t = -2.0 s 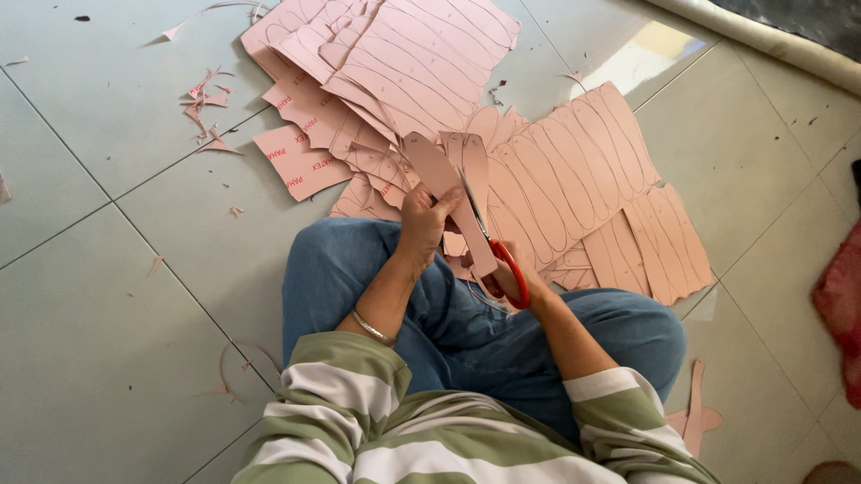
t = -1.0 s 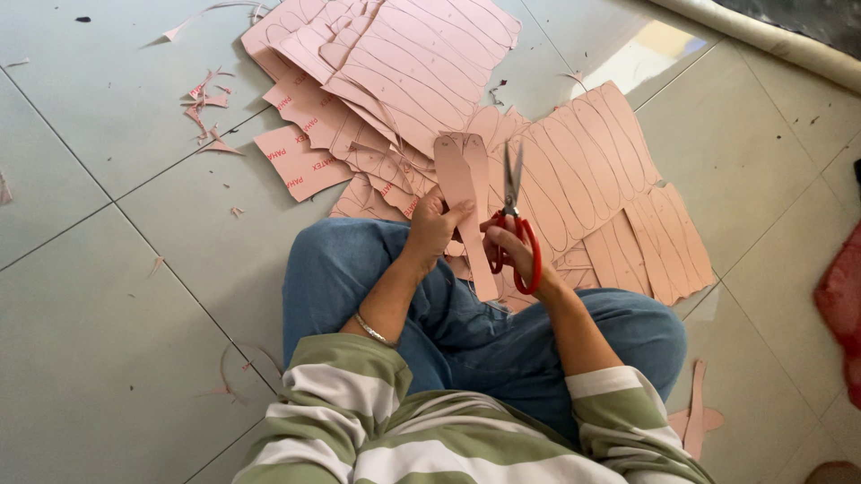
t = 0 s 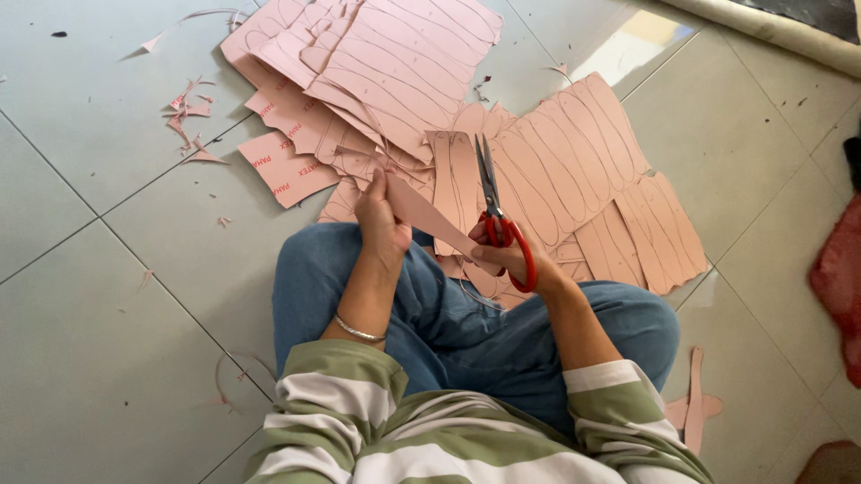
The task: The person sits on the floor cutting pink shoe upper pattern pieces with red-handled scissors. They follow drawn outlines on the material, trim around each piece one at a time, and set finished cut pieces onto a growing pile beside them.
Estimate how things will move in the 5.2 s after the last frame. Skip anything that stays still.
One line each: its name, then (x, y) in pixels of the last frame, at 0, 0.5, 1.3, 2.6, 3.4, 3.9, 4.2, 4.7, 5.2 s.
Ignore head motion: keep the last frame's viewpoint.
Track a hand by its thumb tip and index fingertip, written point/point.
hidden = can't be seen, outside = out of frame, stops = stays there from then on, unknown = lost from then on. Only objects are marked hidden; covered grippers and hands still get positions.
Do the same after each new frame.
red-handled scissors: (496, 221) (520, 211) (518, 206) (476, 235) (479, 235) (491, 221) (493, 217) (527, 205) (488, 220)
pink paddle-shaped pattern piece: (430, 219) (428, 211) (414, 159) (365, 144) (374, 150) (457, 151) (441, 147) (403, 200) (421, 242)
left hand: (373, 158)/(386, 157) (353, 158)/(366, 159) (454, 194)/(463, 198) (448, 182)/(430, 170) (450, 186)/(436, 177) (474, 217)/(482, 210) (472, 214)/(477, 206) (476, 214)/(478, 199) (466, 194)/(456, 192)
right hand: (473, 252)/(474, 245) (503, 255)/(488, 230) (488, 219)/(486, 218) (469, 232)/(462, 253) (475, 228)/(470, 263) (469, 234)/(471, 241) (471, 236)/(474, 245) (502, 208)/(499, 220) (489, 219)/(461, 237)

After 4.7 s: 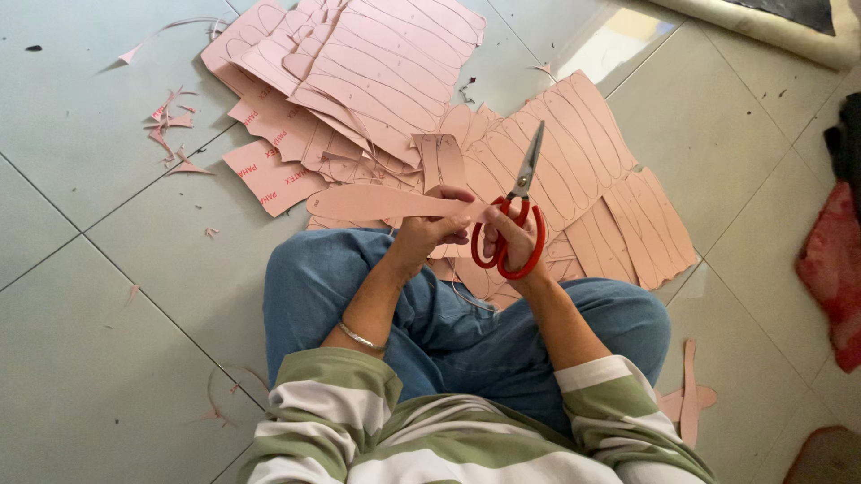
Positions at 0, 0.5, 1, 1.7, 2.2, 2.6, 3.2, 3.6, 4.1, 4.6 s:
red-handled scissors: (517, 204) (479, 220) (475, 223) (474, 225) (474, 225) (475, 225) (479, 226) (489, 227) (498, 232) (498, 235)
pink paddle-shaped pattern piece: (393, 204) (413, 246) (415, 248) (426, 255) (426, 255) (426, 254) (408, 248) (389, 240) (365, 218) (363, 215)
left hand: (466, 215)/(468, 200) (456, 196)/(445, 194) (456, 196)/(445, 196) (459, 199)/(447, 202) (459, 199)/(448, 203) (460, 200)/(452, 204) (449, 198)/(440, 202) (446, 200)/(436, 202) (437, 200)/(427, 201) (437, 200)/(425, 199)
right hand: (492, 209)/(490, 220) (480, 220)/(453, 238) (477, 223)/(446, 242) (479, 224)/(463, 266) (488, 223)/(466, 258) (485, 222)/(464, 252) (498, 219)/(464, 254) (499, 217)/(479, 257) (506, 224)/(494, 267) (502, 229)/(499, 272)

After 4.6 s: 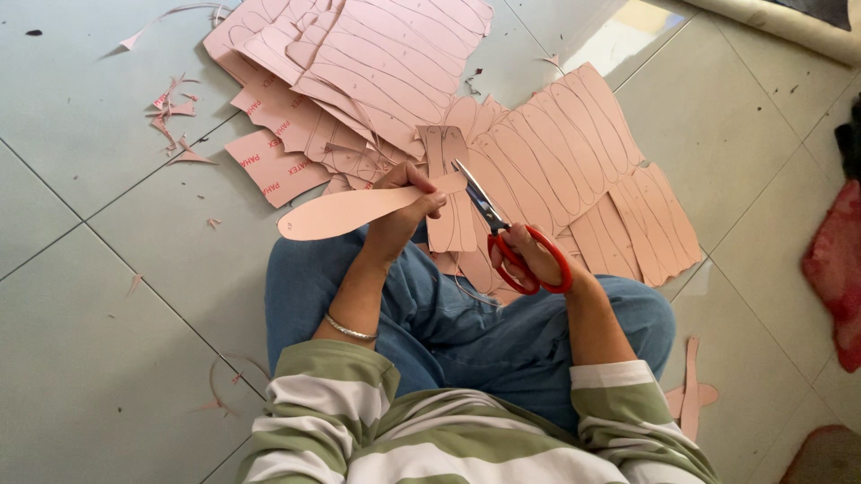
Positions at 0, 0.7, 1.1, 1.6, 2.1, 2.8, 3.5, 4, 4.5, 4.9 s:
red-handled scissors: (502, 230) (496, 217) (502, 209) (779, 319) outside (607, 379) (642, 459) (651, 392) (705, 403) (697, 228)
pink paddle-shaped pattern piece: (366, 207) (444, 159) (473, 143) (845, 257) (666, 409) (666, 409) hidden hidden hidden hidden
pink strip with two drawn outlines: (448, 195) (448, 195) (448, 195) (448, 195) (448, 195) (448, 195) (448, 195) (448, 195) (433, 185) (440, 188)
small bunch of pink cut pieces: (689, 394) (689, 394) (689, 394) (689, 394) (689, 394) (715, 410) (689, 443) (705, 453) (686, 413) (686, 413)
left hand: (441, 193)/(429, 192) (456, 227)/(467, 204) (471, 219)/(479, 201) (495, 328)/(507, 326) outside outside outside outside (443, 229)/(394, 181) (453, 234)/(413, 189)
right hand: (506, 223)/(502, 267) (475, 248)/(475, 239) (480, 234)/(485, 227) (740, 297)/(740, 292) (700, 466)/(702, 468) (596, 378)/(615, 375) (630, 446)/(647, 459) (632, 377)/(650, 381) (680, 373)/(686, 373) (659, 226)/(654, 219)

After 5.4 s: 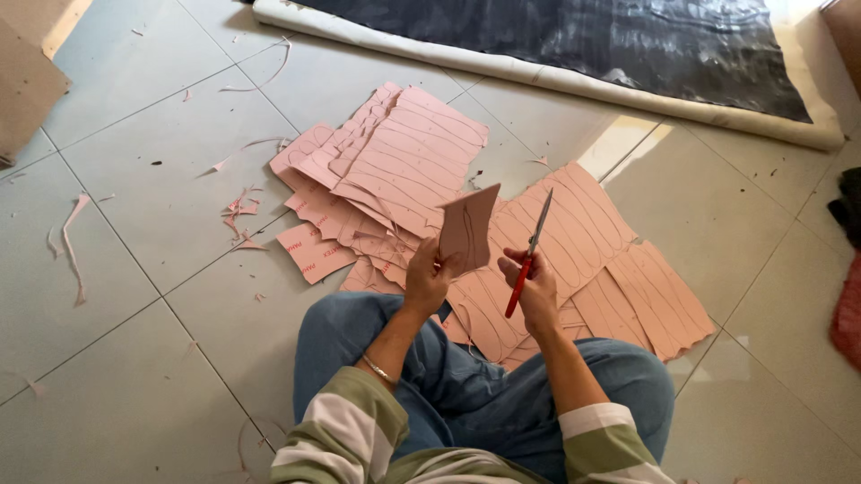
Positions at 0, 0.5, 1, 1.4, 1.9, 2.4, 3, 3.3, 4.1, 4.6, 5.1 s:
red-handled scissors: (529, 255) (511, 264) (514, 272) (492, 294) (480, 310) (484, 302) (488, 298) stops
pink strip with two drawn outlines: (467, 231) (478, 216) (376, 199) (382, 190) (396, 191) (403, 200) (399, 201) (399, 198) (413, 202) (408, 201) (426, 206)
left hand: (464, 252)/(454, 242) (478, 263)/(477, 264) (414, 236)/(416, 231) (424, 227)/(417, 215) (441, 242)/(432, 230) (456, 255)/(442, 243) (455, 253)/(440, 236) (453, 253)/(439, 235) (455, 251)/(459, 273) stops
right hand: (500, 256)/(504, 247) (492, 272)/(496, 265) (492, 278)/(497, 268) (475, 297)/(477, 291) (465, 312)/(464, 306) (473, 302)/(465, 308) (473, 294)/(479, 317) (476, 294)/(487, 321) (475, 298)/(483, 312) (479, 298)/(495, 322) (479, 297)/(482, 321)

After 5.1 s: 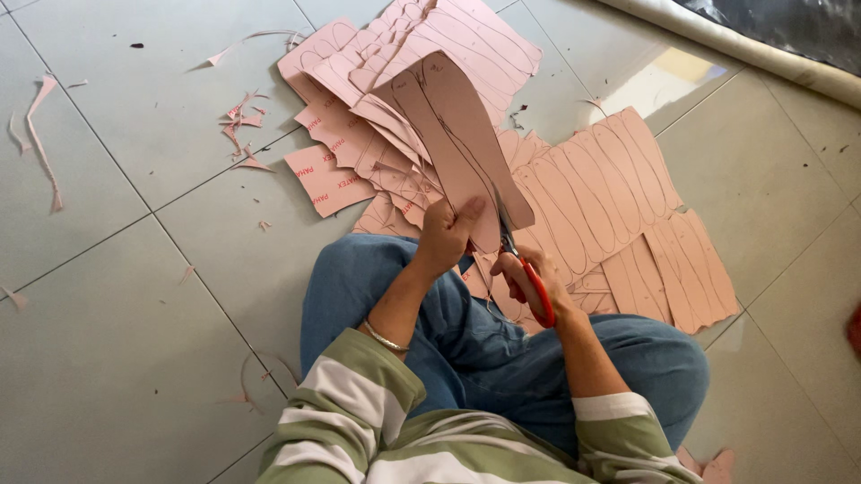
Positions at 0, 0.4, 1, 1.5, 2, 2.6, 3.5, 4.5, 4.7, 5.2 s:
red-handled scissors: (514, 254) (517, 256) (514, 255) (502, 259) (508, 258) (498, 263) (508, 265) (528, 270) (526, 269) (513, 264)
pink strip with two drawn outlines: (459, 145) (457, 145) (482, 159) (463, 168) (469, 173) (443, 164) (469, 180) (463, 182) (474, 190) (485, 198)
left hand: (480, 200)/(481, 227) (478, 202)/(477, 230) (488, 212)/(488, 234) (461, 190)/(461, 209) (470, 195)/(470, 214) (444, 182)/(445, 186) (459, 191)/(451, 214) (447, 185)/(444, 215) (459, 192)/(452, 220) (472, 200)/(458, 223)
right hand: (502, 253)/(499, 277) (504, 253)/(512, 283) (505, 252)/(501, 280) (494, 256)/(501, 289) (501, 255)/(498, 286) (493, 265)/(484, 285) (512, 260)/(491, 291) (541, 261)/(519, 309) (540, 258)/(517, 308) (530, 250)/(493, 303)

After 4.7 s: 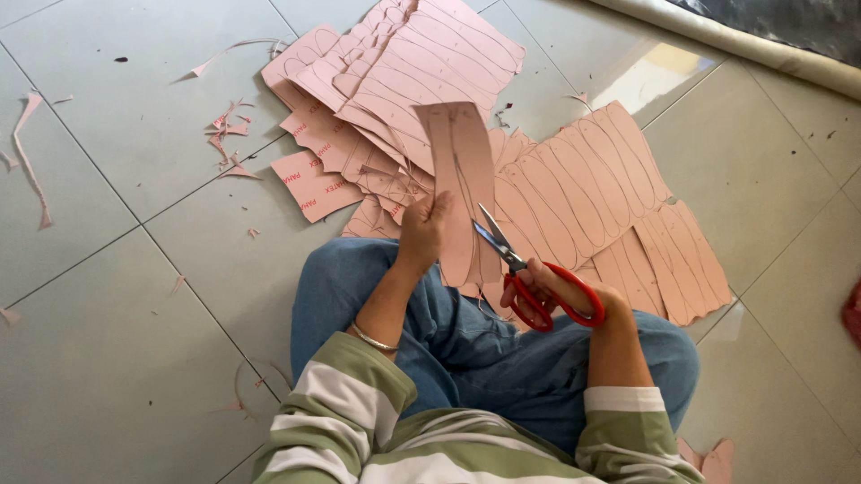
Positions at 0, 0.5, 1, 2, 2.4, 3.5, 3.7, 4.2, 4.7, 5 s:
red-handled scissors: (518, 266) (505, 262) (502, 252) (645, 201) (558, 214) (491, 248) stops
pink strip with two drawn outlines: (464, 190) (475, 197) (452, 176) (549, 199) (453, 129) (430, 119) (428, 120) (424, 121) (419, 125) (433, 131)
left hand: (449, 192)/(443, 220) (461, 200)/(449, 223) (438, 188)/(447, 206) (469, 215)/(491, 230) (445, 190)/(451, 193) (468, 197)/(460, 193) (469, 199)/(461, 195) (466, 196)/(463, 195) (442, 183)/(447, 198) (452, 190)/(458, 209)
right hand: (531, 255)/(511, 305) (521, 247)/(487, 301) (494, 259)/(488, 265) (599, 203)/(602, 202) (540, 213)/(524, 217) (483, 256)/(477, 261) (478, 258)/(480, 264) (480, 256)/(487, 271) stops

